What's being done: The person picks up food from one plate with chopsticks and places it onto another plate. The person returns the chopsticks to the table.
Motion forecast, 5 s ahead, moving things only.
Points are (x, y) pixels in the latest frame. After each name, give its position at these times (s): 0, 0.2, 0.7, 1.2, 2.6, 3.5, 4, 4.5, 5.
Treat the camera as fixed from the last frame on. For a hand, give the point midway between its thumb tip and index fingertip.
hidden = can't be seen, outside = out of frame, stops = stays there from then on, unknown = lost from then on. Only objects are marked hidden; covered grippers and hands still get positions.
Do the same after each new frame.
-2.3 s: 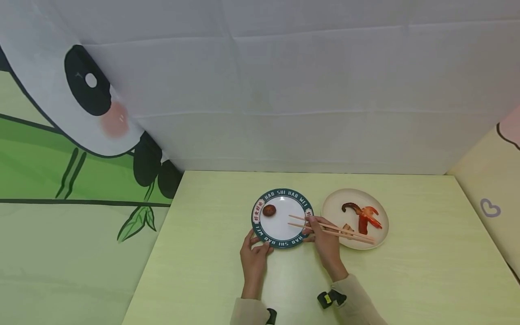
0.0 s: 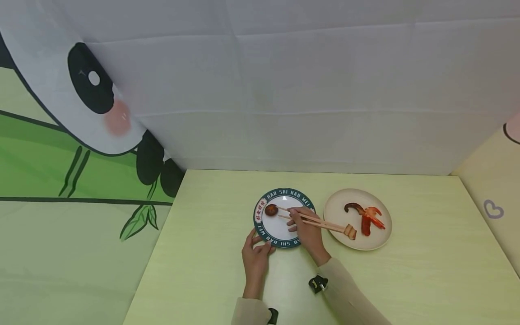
brown mushroom: (271, 210) (271, 210) (271, 210) (271, 210) (269, 211) (266, 212) (273, 212) (284, 213) (291, 214)
pair of wooden chopsticks: (311, 221) (309, 220) (306, 220) (303, 219) (293, 215) (292, 215) (306, 215) (325, 221) (332, 226)
right hand: (282, 210) (280, 209) (278, 209) (275, 209) (267, 207) (267, 208) (281, 206) (296, 209) (304, 212)

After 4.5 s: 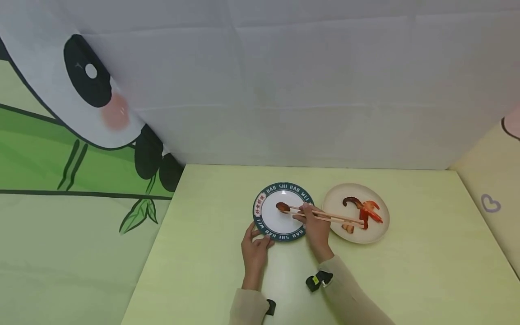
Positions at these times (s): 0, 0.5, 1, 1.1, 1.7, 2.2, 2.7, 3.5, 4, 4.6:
brown mushroom: (283, 208) (289, 209) (293, 210) (294, 211) (299, 212) (307, 213) (313, 212) (321, 211) (325, 211) (332, 212)
pair of wooden chopsticks: (323, 216) (330, 221) (335, 224) (337, 225) (343, 228) (351, 230) (358, 232) (367, 233) (372, 236) (379, 237)
right hand: (294, 204) (302, 206) (307, 208) (308, 209) (315, 211) (322, 212) (327, 212) (336, 212) (340, 213) (347, 214)

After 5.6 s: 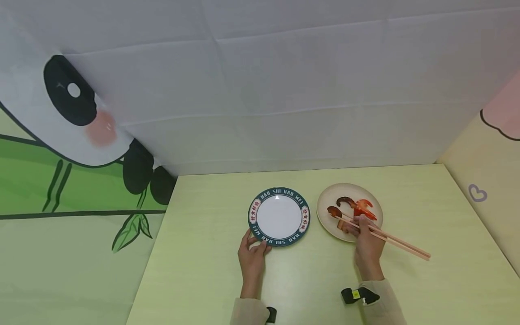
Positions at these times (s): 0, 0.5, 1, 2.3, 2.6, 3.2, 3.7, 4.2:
brown mushroom: (335, 212) (339, 211) (343, 212) (348, 211) (348, 211) (347, 211) (345, 212) (344, 215)
pair of wooden chopsticks: (382, 236) (387, 237) (390, 238) (395, 237) (394, 236) (389, 234) stops
right hand: (349, 213) (355, 215) (358, 215) (363, 214) (363, 214) (359, 212) stops

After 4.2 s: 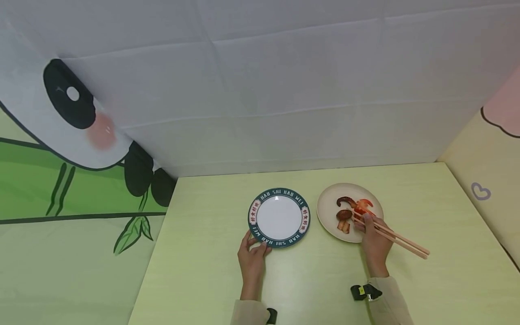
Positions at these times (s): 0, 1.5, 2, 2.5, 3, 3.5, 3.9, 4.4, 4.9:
brown mushroom: (344, 215) (332, 209) stops
pair of wooden chopsticks: (388, 234) (381, 235) (378, 234) (377, 234) (383, 237) (383, 239) (383, 242) (379, 246) (371, 248)
right hand: (357, 213) (347, 216) (344, 216) (343, 217) (349, 217) (348, 219) (348, 221) (341, 225) (334, 229)

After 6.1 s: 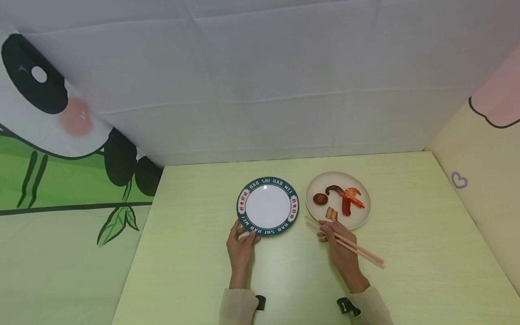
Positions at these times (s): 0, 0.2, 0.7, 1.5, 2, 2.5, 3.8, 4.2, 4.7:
pair of wooden chopsticks: (344, 242) (341, 243) (337, 244) (328, 248) (324, 250) (320, 253) (317, 260) (314, 261) (310, 264)
right hand: (312, 224) (310, 226) (306, 227) (302, 231) (300, 234) (299, 237) (296, 243) stops

